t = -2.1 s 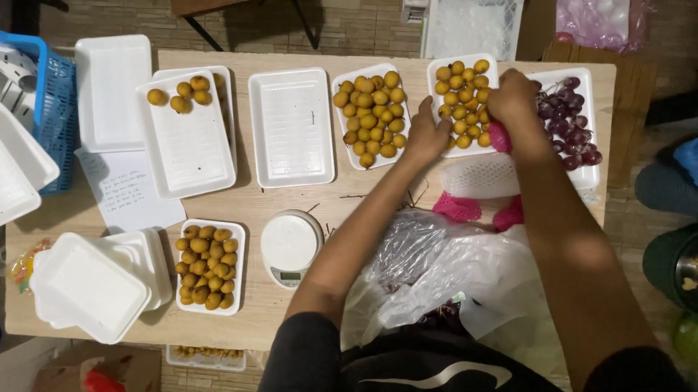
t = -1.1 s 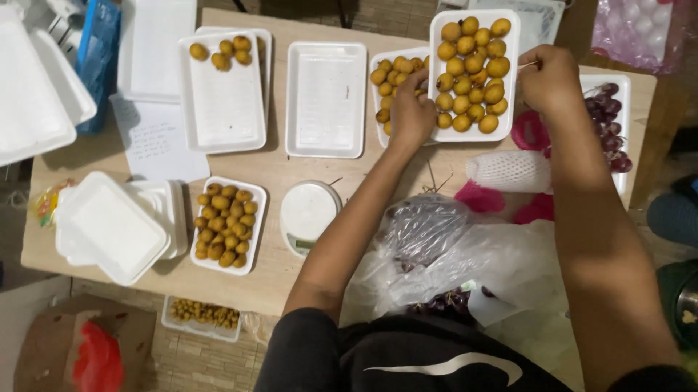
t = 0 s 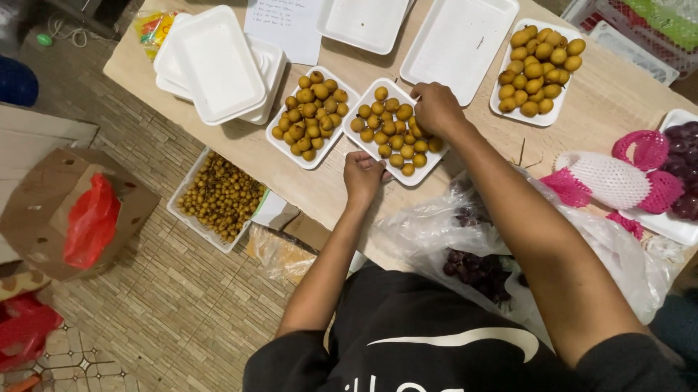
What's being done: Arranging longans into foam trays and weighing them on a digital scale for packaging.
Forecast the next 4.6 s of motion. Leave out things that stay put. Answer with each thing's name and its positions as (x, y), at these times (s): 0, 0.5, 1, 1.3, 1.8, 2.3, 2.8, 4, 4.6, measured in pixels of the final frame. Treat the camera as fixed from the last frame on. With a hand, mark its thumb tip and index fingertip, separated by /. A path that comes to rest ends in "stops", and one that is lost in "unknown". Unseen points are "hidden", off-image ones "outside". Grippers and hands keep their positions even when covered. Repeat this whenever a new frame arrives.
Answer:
longan: hidden (470, 110) (487, 117) (484, 114) (417, 142) (406, 121) (406, 115) hidden hidden
left hand: (383, 161)/(369, 155) (345, 167)/(337, 162) (316, 175)/(308, 173) (315, 177)/(307, 173) (333, 154)/(325, 150) (348, 96)/(342, 88) (371, 49)/(369, 41) outside outside
right hand: (422, 103)/(414, 98) (466, 89)/(458, 84) (489, 118)/(481, 98) (486, 115)/(485, 100) (413, 154)/(421, 134) (403, 136)/(404, 113) (426, 121)/(415, 87) outside outside

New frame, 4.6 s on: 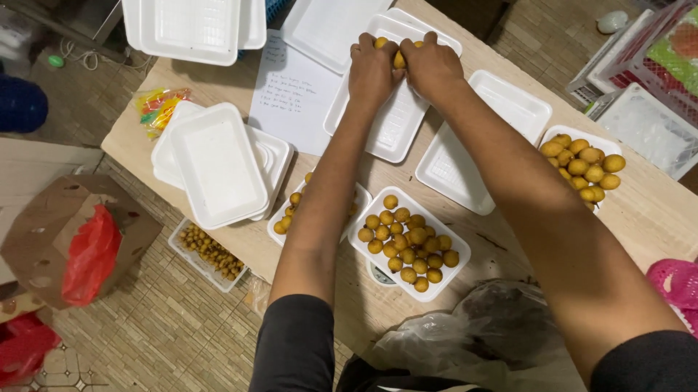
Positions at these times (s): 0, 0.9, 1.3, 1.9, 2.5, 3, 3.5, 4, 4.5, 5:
handful of longans: (382, 46) (392, 175) (366, 216) (400, 207) (354, 229) (360, 245) (382, 244) (385, 250) (385, 257) hidden
handful of longans: (406, 54) (493, 226) (446, 270) (437, 265) (475, 271) (483, 278) (464, 271) (464, 270) (491, 285) (420, 282)
left hand: (401, 73)/(396, 52) (391, 190)/(400, 159) (372, 213)/(359, 214) (406, 215)/(404, 200) (366, 237)/(353, 215) (366, 255)/(356, 237) (387, 257)/(377, 240) (385, 262)/(379, 248) (384, 267)/(377, 251) (426, 293)/(426, 270)
right hand: (412, 71)/(411, 58) (500, 215)/(490, 196) (434, 269)/(438, 255) (424, 262)/(424, 256) (457, 264)/(463, 257) (474, 284)/(489, 268) (453, 278)/(463, 265) (452, 267)/(464, 265) (478, 287)/(488, 276) (432, 287)/(434, 279)

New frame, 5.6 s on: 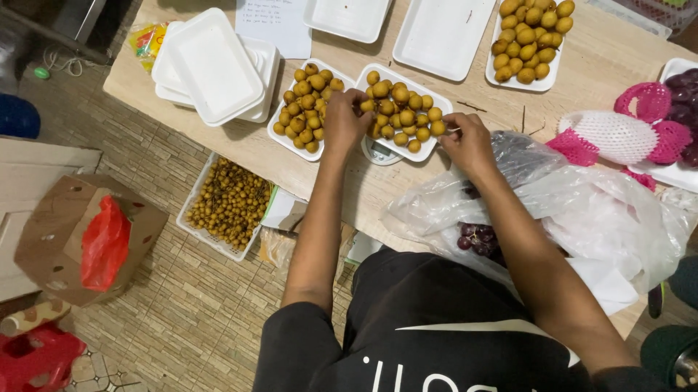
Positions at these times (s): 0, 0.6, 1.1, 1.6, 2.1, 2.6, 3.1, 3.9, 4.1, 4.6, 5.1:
white foam tray: (347, 14) (347, 14) (347, 14) (353, 10) (350, 4) (448, 16) (446, 22) stops
handful of longans: hidden hidden hidden hidden hidden hidden outside outside (441, 71) (392, 120) (389, 125)
left hand: (371, 113)/(365, 98) (373, 111)/(369, 105) (338, 83)/(338, 75) (336, 17)/(316, 28) (329, 23)/(304, 13) (396, 33)/(378, 21) (381, 13)/outside (397, 5)/outside (461, 86)/(476, 57) (400, 133)/(395, 107) (385, 138)/(387, 120)
right hand: (444, 140)/(445, 119) (437, 141)/(448, 125) (463, 135)/(481, 92) (496, 122)/(513, 88) (496, 117)/(513, 87) (500, 115)/(514, 89) (505, 115)/(516, 88) (480, 95)/(478, 78) (461, 85)/(459, 66) (431, 128)/(432, 114) (432, 123)/(433, 112)

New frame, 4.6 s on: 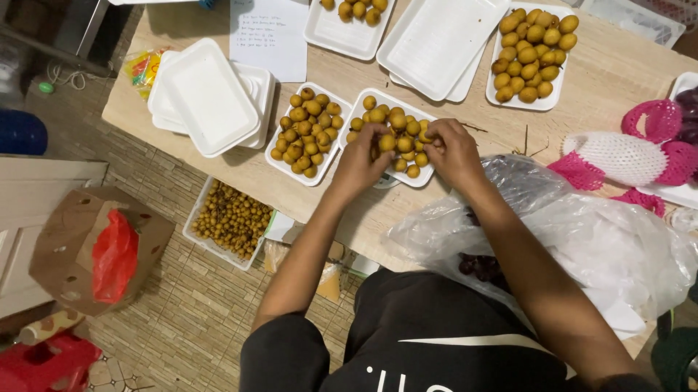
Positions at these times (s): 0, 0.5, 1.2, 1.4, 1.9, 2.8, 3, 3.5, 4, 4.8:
left hand: (395, 158)/(389, 132) (381, 160)/(382, 143) (381, 165)/(379, 141) (382, 165)/(379, 141) (373, 166)/(366, 146) (373, 165)/(367, 148) (373, 168)/(366, 149) (353, 163)/(345, 147) (338, 162)/(335, 151) (339, 135)/(338, 127)
right hand: (427, 149)/(428, 135) (429, 144)/(428, 133) (440, 173)/(445, 155) (441, 178)/(443, 165) (448, 157)/(444, 137) (437, 158)/(441, 143) (439, 164)/(449, 131) (456, 157)/(468, 122) (456, 158)/(462, 129) (438, 145)/(445, 136)

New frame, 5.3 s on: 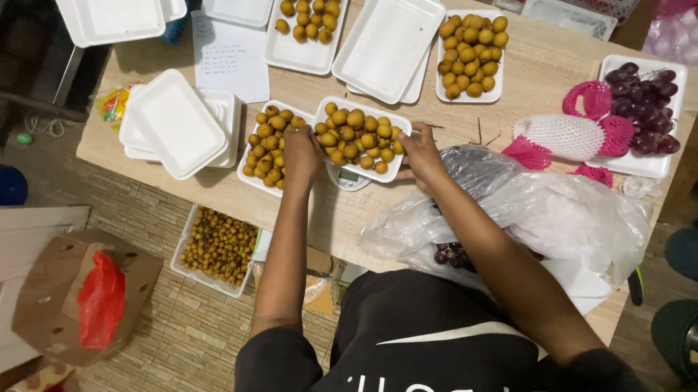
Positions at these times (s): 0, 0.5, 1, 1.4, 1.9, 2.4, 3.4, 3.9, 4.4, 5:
white foam tray full of longans: (360, 138) (440, 87) (542, 44) (543, 53) (530, 58) (538, 53) stops
white foam tray: (308, 24) (308, 24) (308, 24) (308, 24) (308, 24) (308, 24) (308, 17) (309, 10) (311, 5) (266, 64)
longan: hidden hidden hidden hidden (513, 118) (505, 121) (546, 68) hidden hidden hidden
left hand: (312, 138)/(310, 131) (378, 58)/(389, 60) outside outside outside (351, 65)/(351, 57) (302, 62)/(291, 69) (293, 50)/(282, 47) (305, 51)/(295, 50) (257, 105)/(248, 96)
right hand: (400, 133)/(409, 125) (500, 95)/(498, 104) (593, 73)/(584, 68) (576, 81)/(571, 81) (557, 94)/(558, 92) (507, 117)/(508, 113) (539, 76)/(551, 50) (609, 135)/(620, 117) (624, 149)/(631, 132) (604, 160)/(609, 143)

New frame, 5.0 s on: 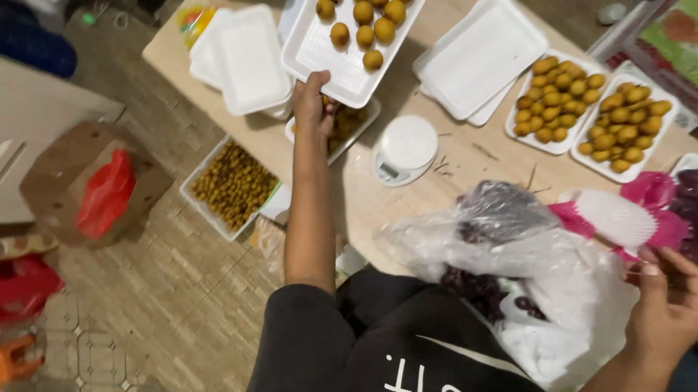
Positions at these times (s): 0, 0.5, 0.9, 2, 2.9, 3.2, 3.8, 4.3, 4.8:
white foam tray: (351, 38) (248, 173) (209, 231) (238, 201) (238, 213) (254, 268) (370, 309) (399, 273) outside
left hand: (326, 76)/(320, 63) (232, 226)/(227, 217) (202, 281)/(199, 273) (213, 214)/(216, 211) (218, 227)/(221, 229) (235, 278)/(237, 276) (325, 305)/(330, 299) (340, 285)/(342, 280) outside/(271, 5)
right hand: (650, 265)/(663, 251) (568, 301)/(572, 278) (462, 337)/(462, 321) (267, 180)/(268, 179) (265, 201)/(270, 195) (284, 265)/(290, 252) (413, 331)/(415, 320) (459, 309)/(461, 294) (492, 244)/(489, 229)

